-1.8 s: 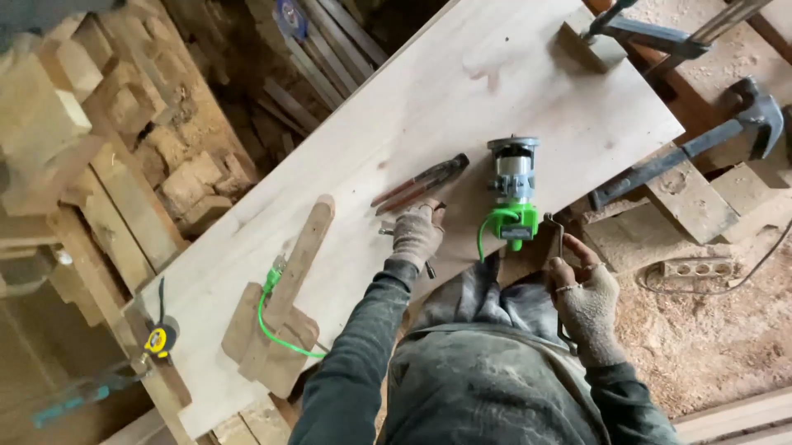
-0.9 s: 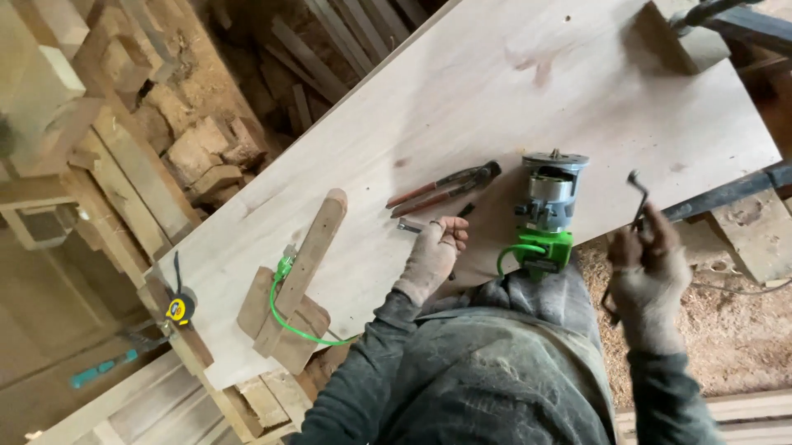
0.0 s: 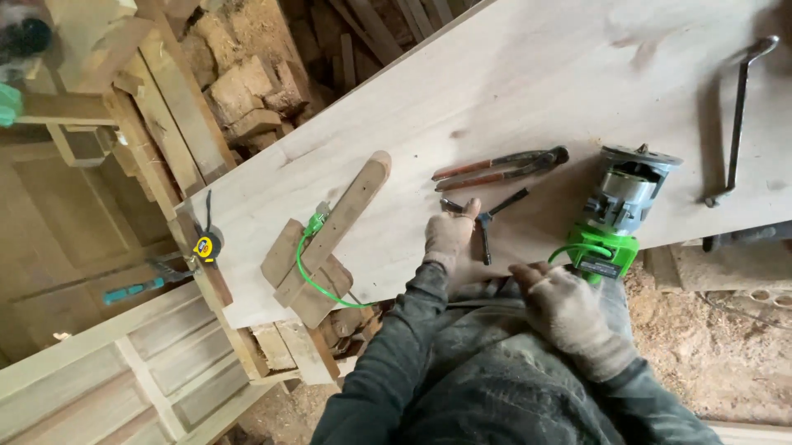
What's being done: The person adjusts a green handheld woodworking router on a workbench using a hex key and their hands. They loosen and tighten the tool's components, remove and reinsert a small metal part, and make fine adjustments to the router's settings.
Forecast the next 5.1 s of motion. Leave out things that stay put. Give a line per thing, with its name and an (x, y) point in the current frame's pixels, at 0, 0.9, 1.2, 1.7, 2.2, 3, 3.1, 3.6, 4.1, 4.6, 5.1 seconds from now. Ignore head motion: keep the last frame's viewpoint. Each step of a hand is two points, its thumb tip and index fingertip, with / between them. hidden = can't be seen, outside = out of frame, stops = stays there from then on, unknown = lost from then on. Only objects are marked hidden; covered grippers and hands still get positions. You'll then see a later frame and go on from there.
black Y-shaped socket wrench: (484, 218) (533, 286) (748, 308) (739, 244) (735, 238) (737, 235) (730, 232) (730, 234) (765, 236) (765, 165) (769, 158)
left hand: (482, 200)/(468, 220) (540, 265)/(522, 274) (564, 221)/(553, 236) (603, 189)/(585, 227) (610, 191)/(600, 226) (613, 192)/(601, 224) (610, 195)/(600, 226) (596, 190)/(588, 212) (594, 189)/(582, 219) (600, 190)/(583, 223) (613, 196)/(594, 212)
right hand: (516, 281)/(522, 292) (533, 283)/(523, 283) (735, 311)/(728, 302) (718, 247)/(722, 235) (713, 242)/(717, 234) (705, 242)/(714, 224) (725, 233)/(722, 219) (743, 258)/(730, 223) (757, 249)/(766, 247) (763, 200)/(750, 154) (645, 215)/(650, 215)

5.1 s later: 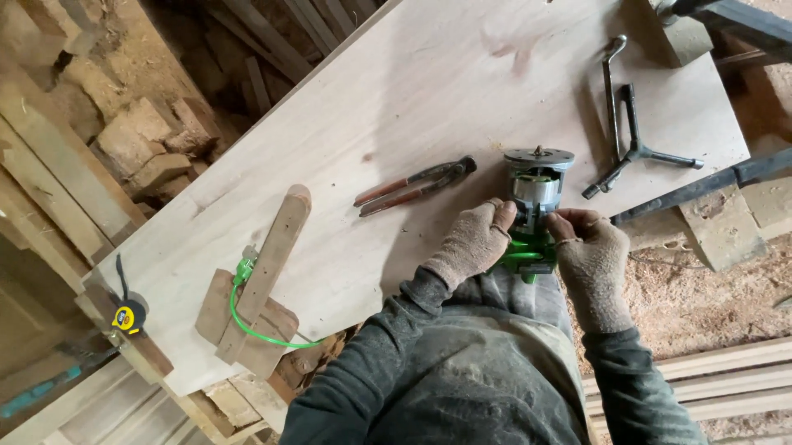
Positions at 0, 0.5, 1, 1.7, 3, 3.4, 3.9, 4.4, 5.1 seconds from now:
black Y-shaped socket wrench: (639, 150) (639, 150) (639, 153) (634, 234) (635, 228) (619, 222) (624, 228) (641, 141) (640, 144)
left hand: (517, 204)/(507, 217) (517, 204)/(511, 223) (503, 203)/(499, 229) (500, 203)/(497, 224) (505, 202)/(498, 226) (508, 202)/(502, 228) (509, 201)/(501, 226) (512, 204)/(503, 227) (518, 222)/(510, 213)
right hand: (548, 216)/(553, 215) (543, 216)/(549, 212) (651, 187)/(622, 149) (610, 233)/(592, 229) (614, 232)/(601, 222) (601, 217)/(583, 232) (614, 219)/(584, 221) (650, 176)/(624, 134) (549, 221)/(549, 219)

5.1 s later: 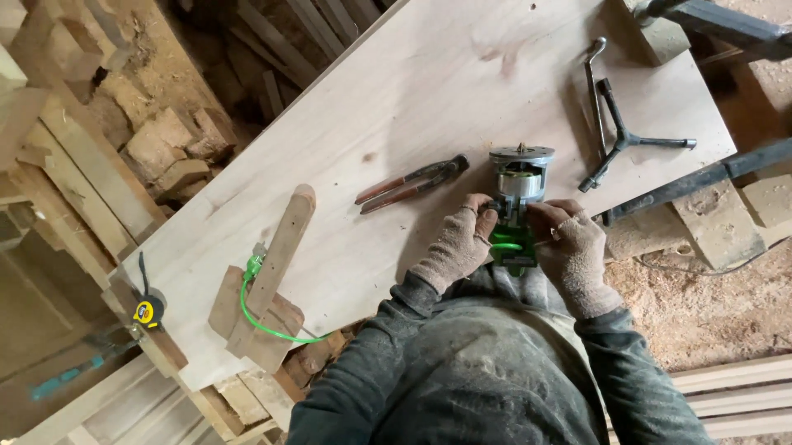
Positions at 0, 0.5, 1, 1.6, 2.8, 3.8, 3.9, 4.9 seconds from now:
left hand: (501, 213)/(497, 205) (500, 209)/(499, 201) (500, 217)/(496, 197) (505, 205)/(501, 206) (506, 209)/(501, 205) (500, 198)/(493, 208) (502, 198)/(493, 209) (499, 196)/(497, 226)
right hand: (531, 211)/(530, 209) (535, 210)/(532, 209) (542, 212)/(538, 207) (537, 215)/(538, 206) (539, 218)/(540, 206) (537, 212)/(535, 204) (538, 209)/(537, 202) (545, 204)/(546, 203)

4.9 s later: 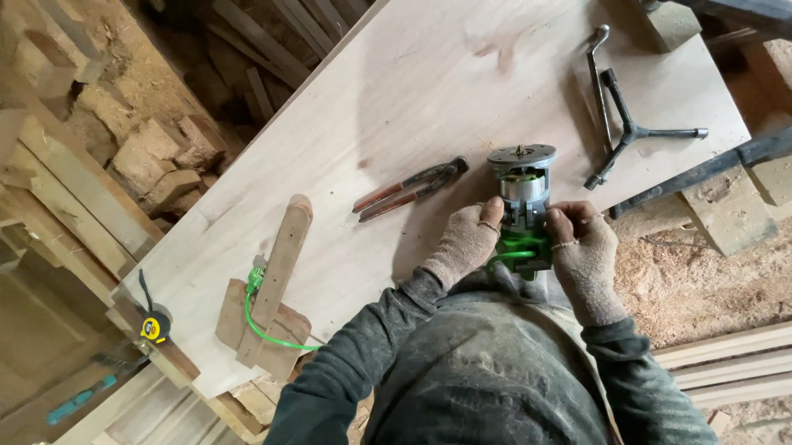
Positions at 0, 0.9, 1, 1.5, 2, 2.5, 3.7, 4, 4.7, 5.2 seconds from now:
left hand: (502, 201)/(501, 230) (501, 200)/(501, 229) (500, 200)/(499, 228) (497, 200)/(496, 226) (497, 200)/(495, 226) (499, 203)/(498, 230) (495, 203)/(490, 224) (496, 202)/(490, 224) (499, 202)/(490, 220) (480, 197)/(489, 231)
right hand: (552, 209)/(552, 208) (536, 217)/(539, 210) (541, 210)/(548, 212) (542, 204)/(545, 208) (536, 206)/(542, 209) (526, 213)/(529, 203) (523, 218)/(522, 209) (526, 223)/(525, 211) (532, 225)/(527, 210) (523, 217)/(524, 208)

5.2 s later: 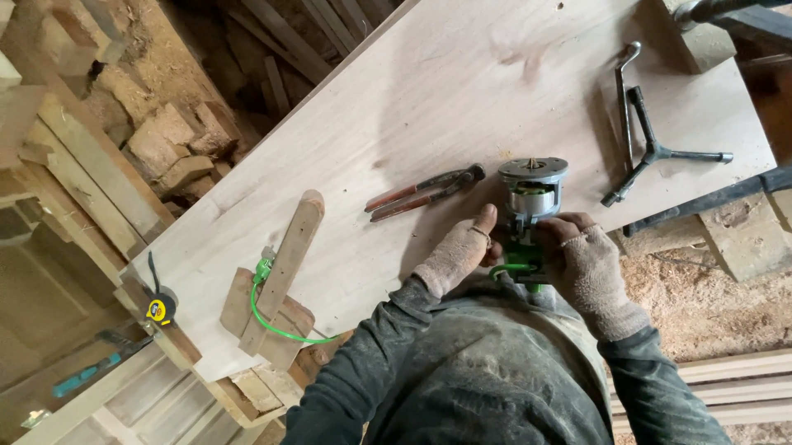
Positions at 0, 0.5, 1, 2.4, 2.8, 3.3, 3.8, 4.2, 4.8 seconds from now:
small bolt with black knob: hidden (512, 230) (512, 230) (512, 230) (512, 230) (514, 226) (529, 225) (518, 225) (517, 224)
left hand: (497, 208)/(503, 241) (480, 256)/(505, 241) (485, 248)/(493, 227) (456, 229)/(471, 210) (471, 226)/(472, 213) (519, 232)/(512, 218) (538, 237)/(521, 221) (524, 237)/(512, 217) (520, 237)/(512, 221)
right hand: (540, 231)/(541, 222) (550, 235)/(545, 226) (544, 231)/(545, 225) (549, 235)/(552, 226) (581, 225)/(583, 221) (560, 243)/(590, 203) (511, 260)/(574, 229) (498, 260)/(571, 221) (526, 244)/(563, 208)

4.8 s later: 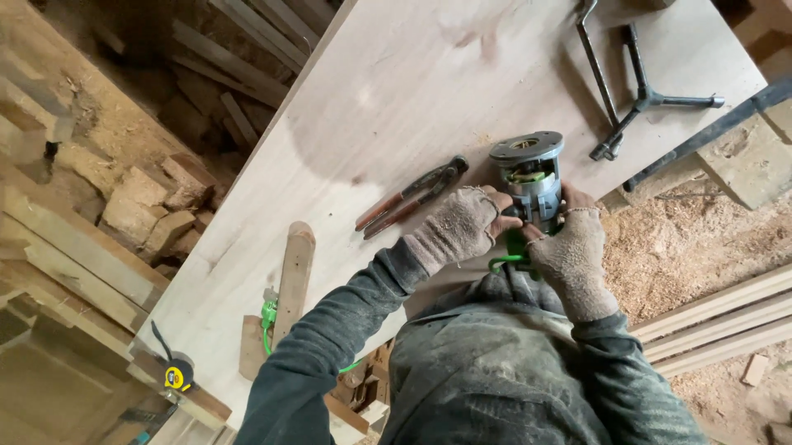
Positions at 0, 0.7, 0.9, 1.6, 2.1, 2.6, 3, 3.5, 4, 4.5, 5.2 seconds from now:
green and silver trim router: (532, 198) (539, 197) (537, 198) (537, 205) (511, 224) stops
small bolt with black knob: (512, 210) (520, 211) (521, 213) (491, 226) (390, 256) (387, 270) (387, 295) (405, 325) (438, 356) (455, 355) (476, 360)
round metal washer: (448, 209) (448, 209) (448, 209) (448, 209) (448, 209) (458, 228) (468, 248) (487, 285) (524, 310) (534, 307) (516, 323)
left hand: (519, 221)/(507, 206) (532, 211)/(519, 204) (507, 194)/(507, 221) (478, 214)/(491, 225) (397, 252)/(408, 241) (393, 266)/(400, 257) (396, 290)/(405, 272) (415, 324)/(424, 297) (461, 352)/(450, 321) (473, 348)/(461, 320) (487, 353)/(487, 320)
right hand: (526, 227)/(556, 181) (530, 225)/(559, 178) (530, 227)/(559, 178) (533, 229)/(576, 175) (508, 234)/(534, 178) (453, 227)/(454, 212) (450, 231)/(447, 217) (502, 300)/(485, 274) (532, 319)/(518, 298) (544, 315)/(534, 293) (524, 345)/(525, 312)

